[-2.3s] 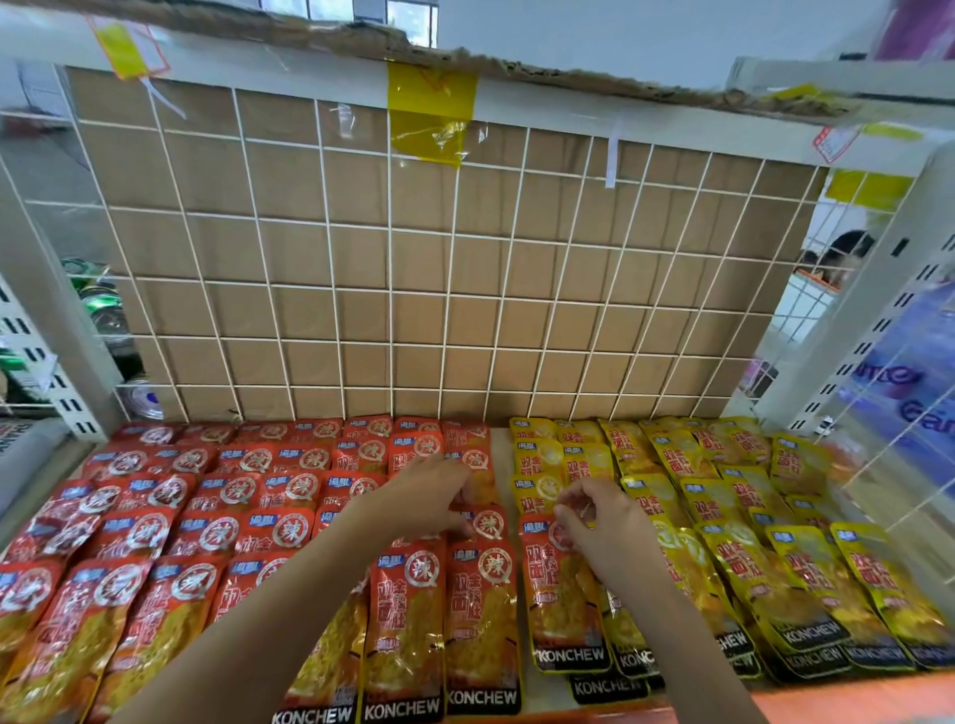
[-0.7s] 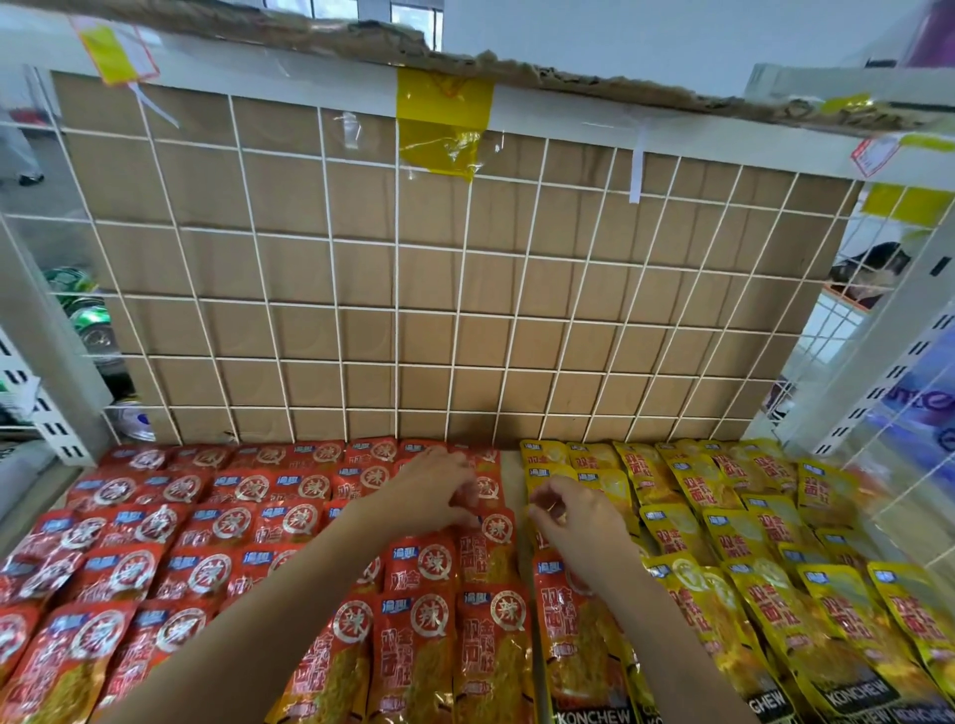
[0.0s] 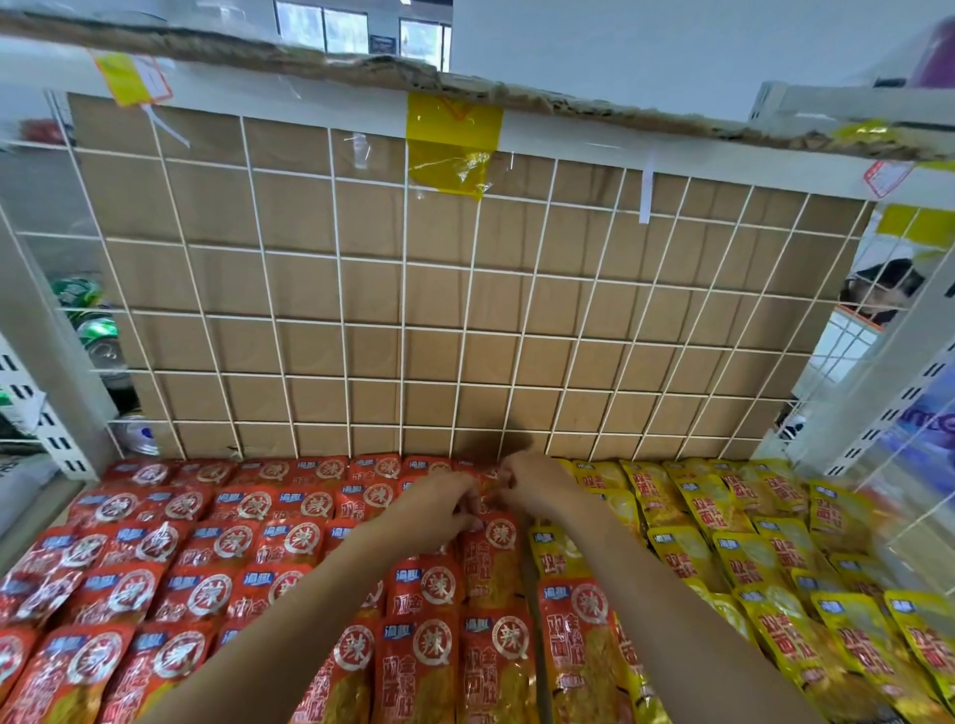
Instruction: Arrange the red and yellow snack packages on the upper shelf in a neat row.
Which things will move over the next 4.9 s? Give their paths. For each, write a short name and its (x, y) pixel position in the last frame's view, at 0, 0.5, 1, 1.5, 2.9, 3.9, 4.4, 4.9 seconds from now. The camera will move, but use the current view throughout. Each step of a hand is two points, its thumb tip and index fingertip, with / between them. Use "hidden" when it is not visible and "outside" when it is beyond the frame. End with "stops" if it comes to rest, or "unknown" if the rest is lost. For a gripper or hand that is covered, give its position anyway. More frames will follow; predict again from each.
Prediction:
red snack packet: (582, 660) (582, 660) (582, 660) (588, 670) (501, 701) (503, 704) stops
red snack packet: (497, 679) (497, 679) (497, 679) (498, 705) (484, 581) (481, 588) stops
left hand: (479, 515)/(478, 503) (479, 508)/(485, 498) (506, 575)/(502, 557) (519, 659)/(530, 589) (476, 554)/(491, 540) (437, 518)/(433, 468) (448, 517)/(448, 472) (434, 521)/(432, 508)
right hand: (485, 496)/(509, 496) (486, 473)/(497, 477) (550, 504)/(555, 506) (556, 603)/(567, 560) (488, 594)/(493, 589) (463, 574)/(501, 505) (455, 571)/(492, 501) (453, 572)/(488, 505)

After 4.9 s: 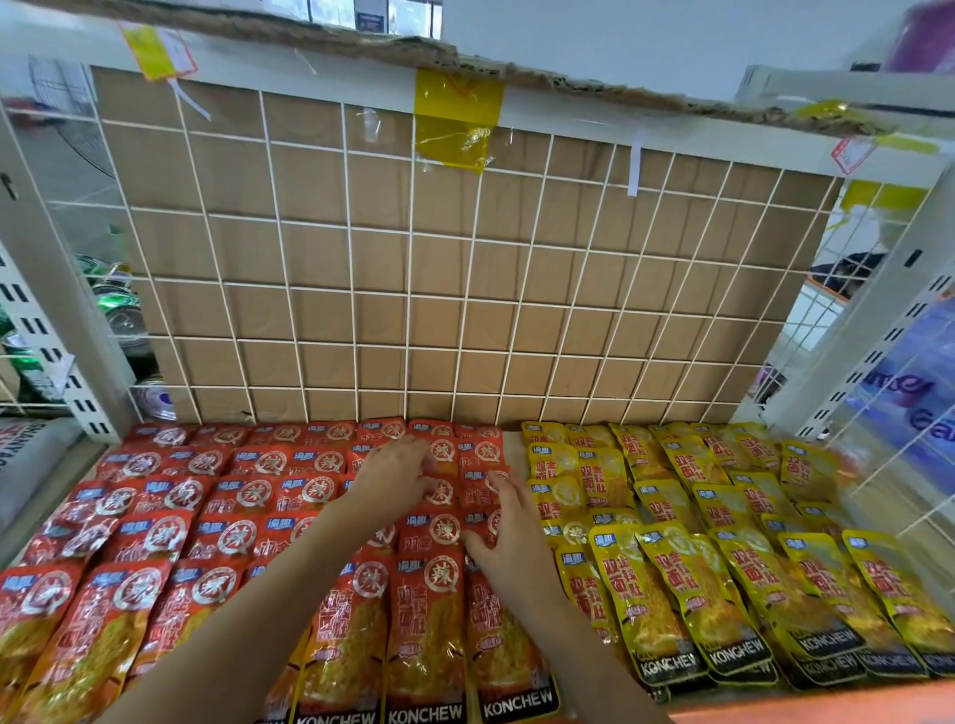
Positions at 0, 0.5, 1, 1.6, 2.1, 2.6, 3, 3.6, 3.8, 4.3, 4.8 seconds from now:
left hand: (439, 475)/(436, 465) (438, 464)/(438, 467) (448, 456)/(447, 422) (469, 469)/(457, 421) (469, 469)/(460, 420) (465, 502)/(479, 459) (459, 592)/(425, 562) (454, 600)/(425, 583) (463, 582)/(439, 554) (531, 506)/(512, 459) (529, 492)/(520, 453)
right hand: (458, 517)/(488, 459) (462, 521)/(487, 462) (488, 468)/(496, 428) (486, 438)/(490, 436) (495, 425)/(499, 420) (491, 553)/(503, 488) (478, 581)/(517, 512) (470, 582)/(507, 517) (478, 580)/(508, 512) (590, 532)/(587, 476) (615, 519)/(608, 465)

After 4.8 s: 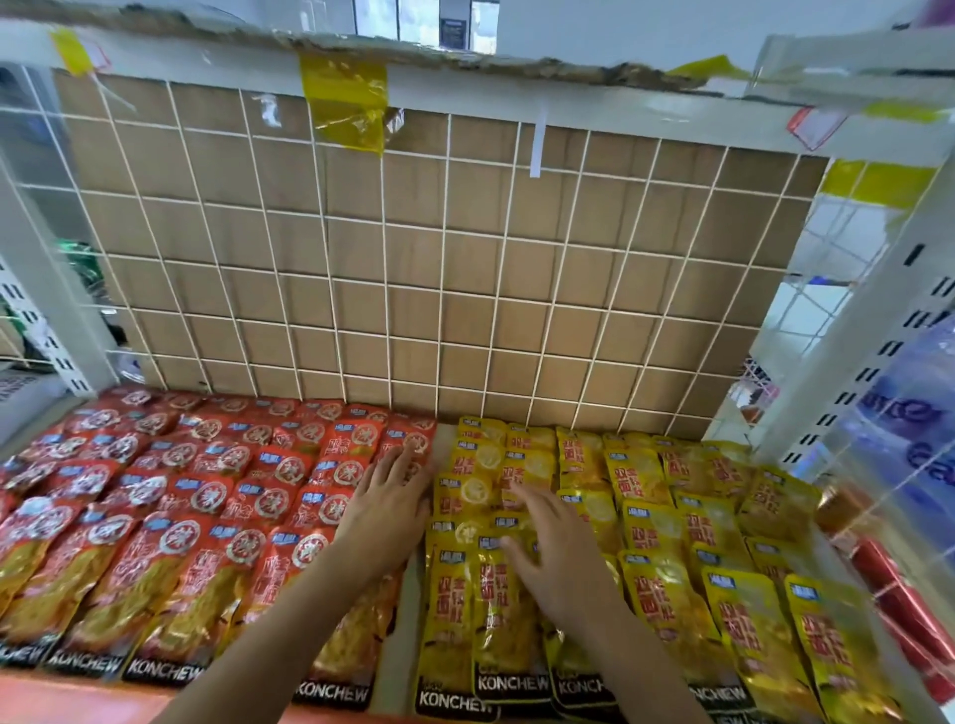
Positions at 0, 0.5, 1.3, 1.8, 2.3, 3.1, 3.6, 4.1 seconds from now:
yellow snack packet: (454, 531) (454, 531) (451, 529) (460, 521) (460, 522) (473, 522) stops
left hand: (432, 484)/(437, 444) (459, 464)/(464, 452) (464, 470)/(465, 455) (466, 468)/(464, 454) (465, 465)/(465, 452) (462, 540)/(465, 522) (446, 543)/(452, 533) (437, 545)/(439, 533)
right hand: (496, 522)/(507, 465) (480, 509)/(483, 479) (474, 509)/(480, 491) (487, 497)/(486, 493) (487, 495)/(485, 491) (508, 528)/(520, 525) (524, 521)/(520, 523) (523, 521)/(517, 526)

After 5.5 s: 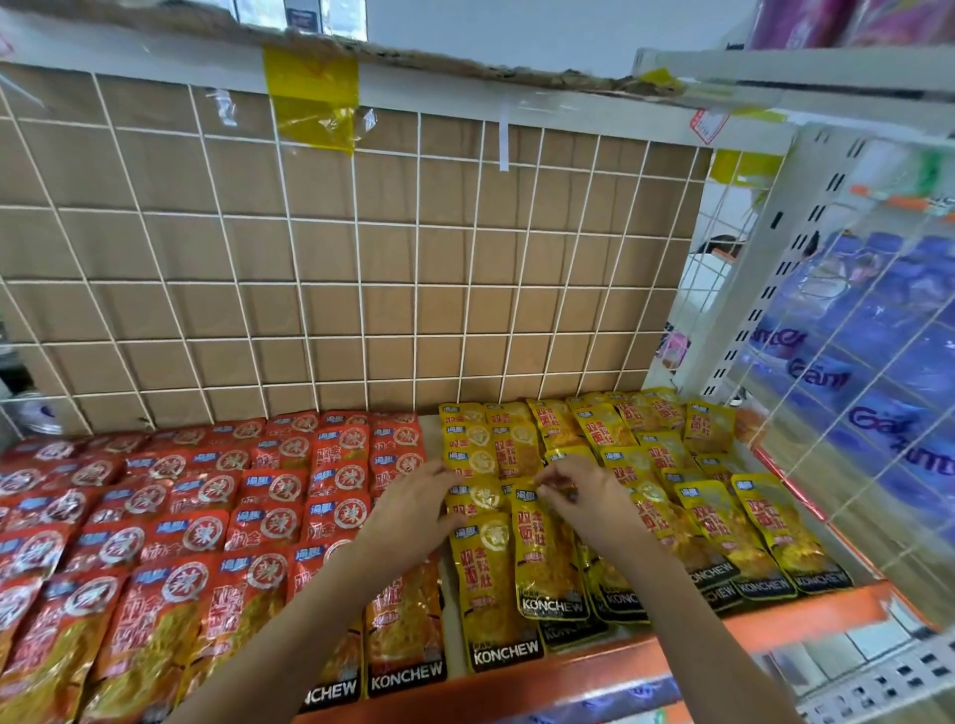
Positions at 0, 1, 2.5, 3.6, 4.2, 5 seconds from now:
yellow snack packet: (546, 549) (538, 551) (617, 526) (622, 535) stops
yellow snack packet: hidden hidden (532, 491) (529, 492) (528, 491) (524, 462)
left hand: (473, 505)/(473, 460) (487, 456)/(476, 431) (524, 474)/(519, 462) (502, 427)/(497, 421) stops
right hand: (538, 486)/(534, 481) (535, 480)/(526, 470) (599, 452)/(603, 462) (529, 479)/(534, 461) (526, 491)/(528, 472) (533, 443)/(524, 440)

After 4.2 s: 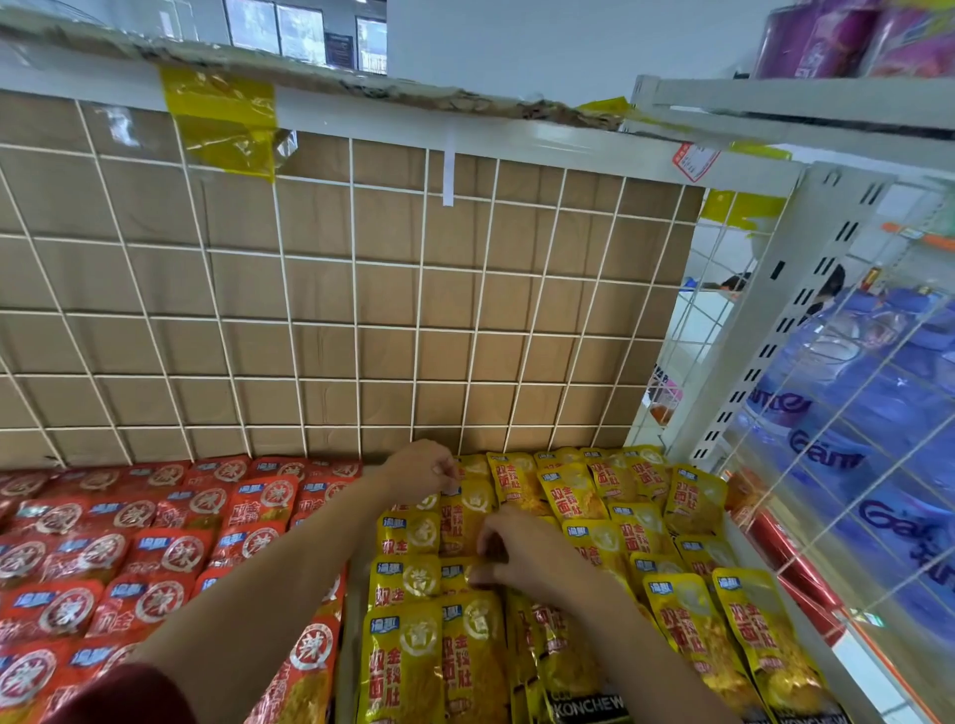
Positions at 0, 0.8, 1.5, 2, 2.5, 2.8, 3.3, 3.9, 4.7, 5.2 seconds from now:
yellow snack packet: (569, 645) (569, 645) (569, 645) (569, 645) (569, 645) (573, 636) (508, 643) (473, 685) (490, 698) (485, 694)
yellow snack packet: (475, 666) (475, 666) (475, 666) (475, 666) (474, 658) (476, 644) (456, 636) (452, 576) (475, 583) (475, 583)
yellow snack packet: (466, 575) (465, 538) (465, 538) (476, 540) stops
left hand: (455, 481)/(450, 479) (461, 478)/(457, 474) (461, 482)/(459, 475) (460, 472)/(463, 469) (471, 569)/(468, 553) (480, 554)/(479, 546) (477, 542)/(476, 536) (472, 539)/(478, 533) stops
right hand: (466, 571)/(475, 545) (484, 511)/(475, 506) (489, 505)/(479, 501) (496, 492)/(498, 486) (532, 552)/(539, 526) (555, 552)/(554, 546) (502, 543)/(502, 550) (470, 579)/(461, 576) (478, 587)/(473, 587) (474, 592)/(469, 592)

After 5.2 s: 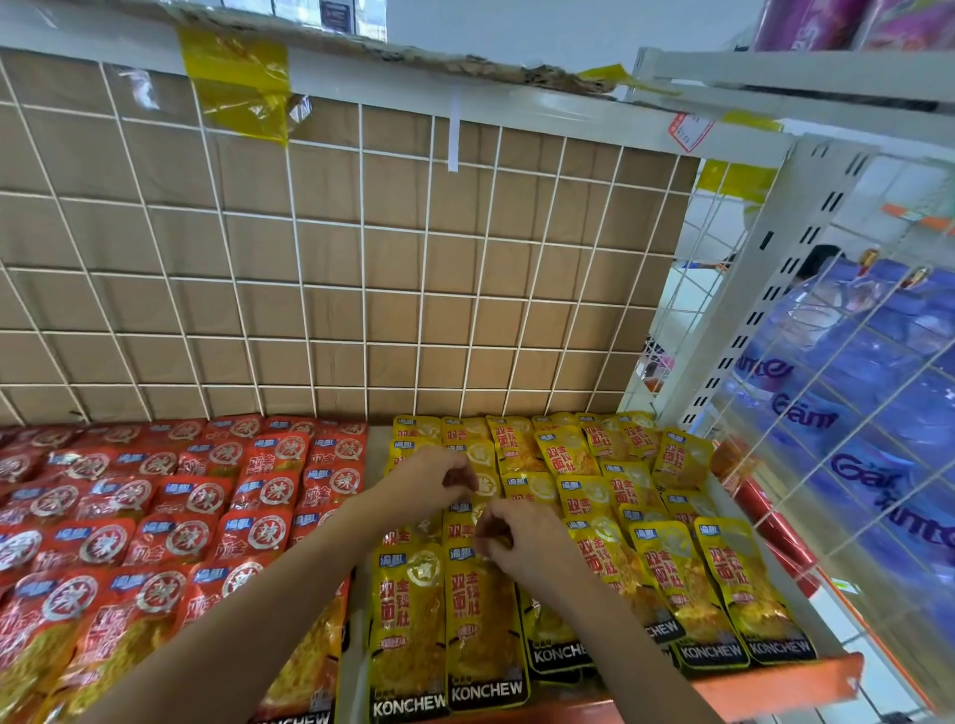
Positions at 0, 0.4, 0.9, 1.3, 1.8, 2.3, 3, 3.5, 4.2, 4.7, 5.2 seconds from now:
left hand: (474, 485)/(478, 483) (457, 521)/(457, 470) (489, 570)/(459, 548) (494, 579)/(464, 540) (491, 599)/(467, 537) (493, 602)/(467, 543) (473, 566)/(430, 486) (474, 560)/(430, 487) (484, 581)/(465, 514) (447, 549)/(432, 488) (430, 540)/(417, 488)
right hand: (474, 534)/(469, 535) (510, 517)/(511, 491) (500, 571)/(506, 552) (506, 604)/(509, 552) (535, 603)/(503, 512) (517, 620)/(515, 554) (473, 533)/(485, 479) (470, 535)/(478, 479) (493, 497)/(478, 488) (482, 529)/(489, 532) (459, 526)/(456, 482)

